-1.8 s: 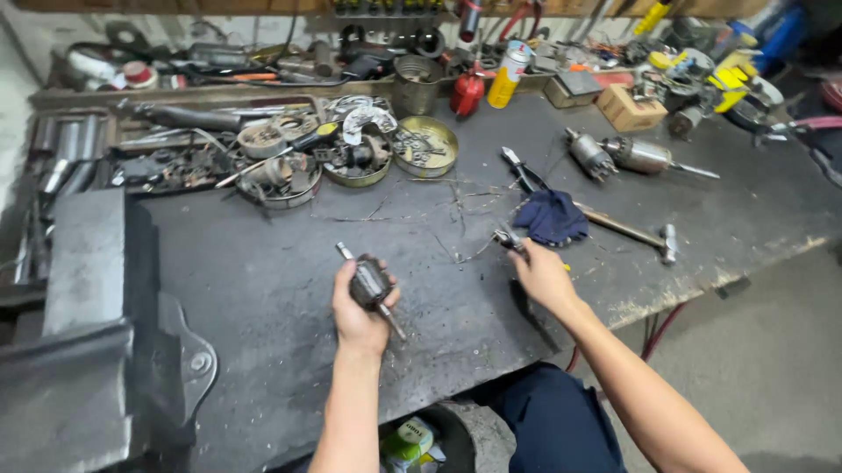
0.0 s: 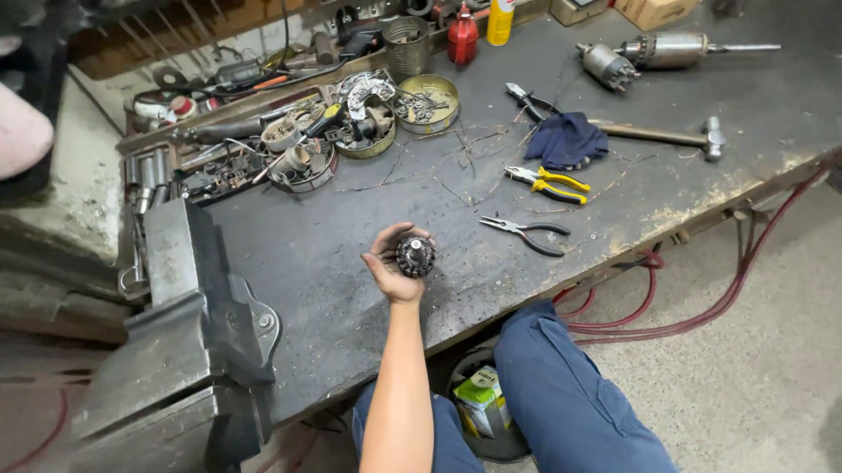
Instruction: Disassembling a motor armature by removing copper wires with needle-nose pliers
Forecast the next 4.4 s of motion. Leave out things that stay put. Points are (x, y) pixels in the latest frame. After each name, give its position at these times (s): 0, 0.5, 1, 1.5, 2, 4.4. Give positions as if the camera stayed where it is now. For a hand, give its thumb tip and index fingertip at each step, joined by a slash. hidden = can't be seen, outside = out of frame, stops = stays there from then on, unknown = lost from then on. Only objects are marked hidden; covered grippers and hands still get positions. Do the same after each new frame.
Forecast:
dark slotted motor armature: (414, 256) (403, 252) (394, 244) (378, 251) (358, 258) (381, 239)
left hand: (359, 254)/(409, 226) (356, 247)/(396, 228) (366, 234)/(384, 225) (351, 252)/(374, 228) (335, 264)/(356, 241) (355, 236)/(376, 222)

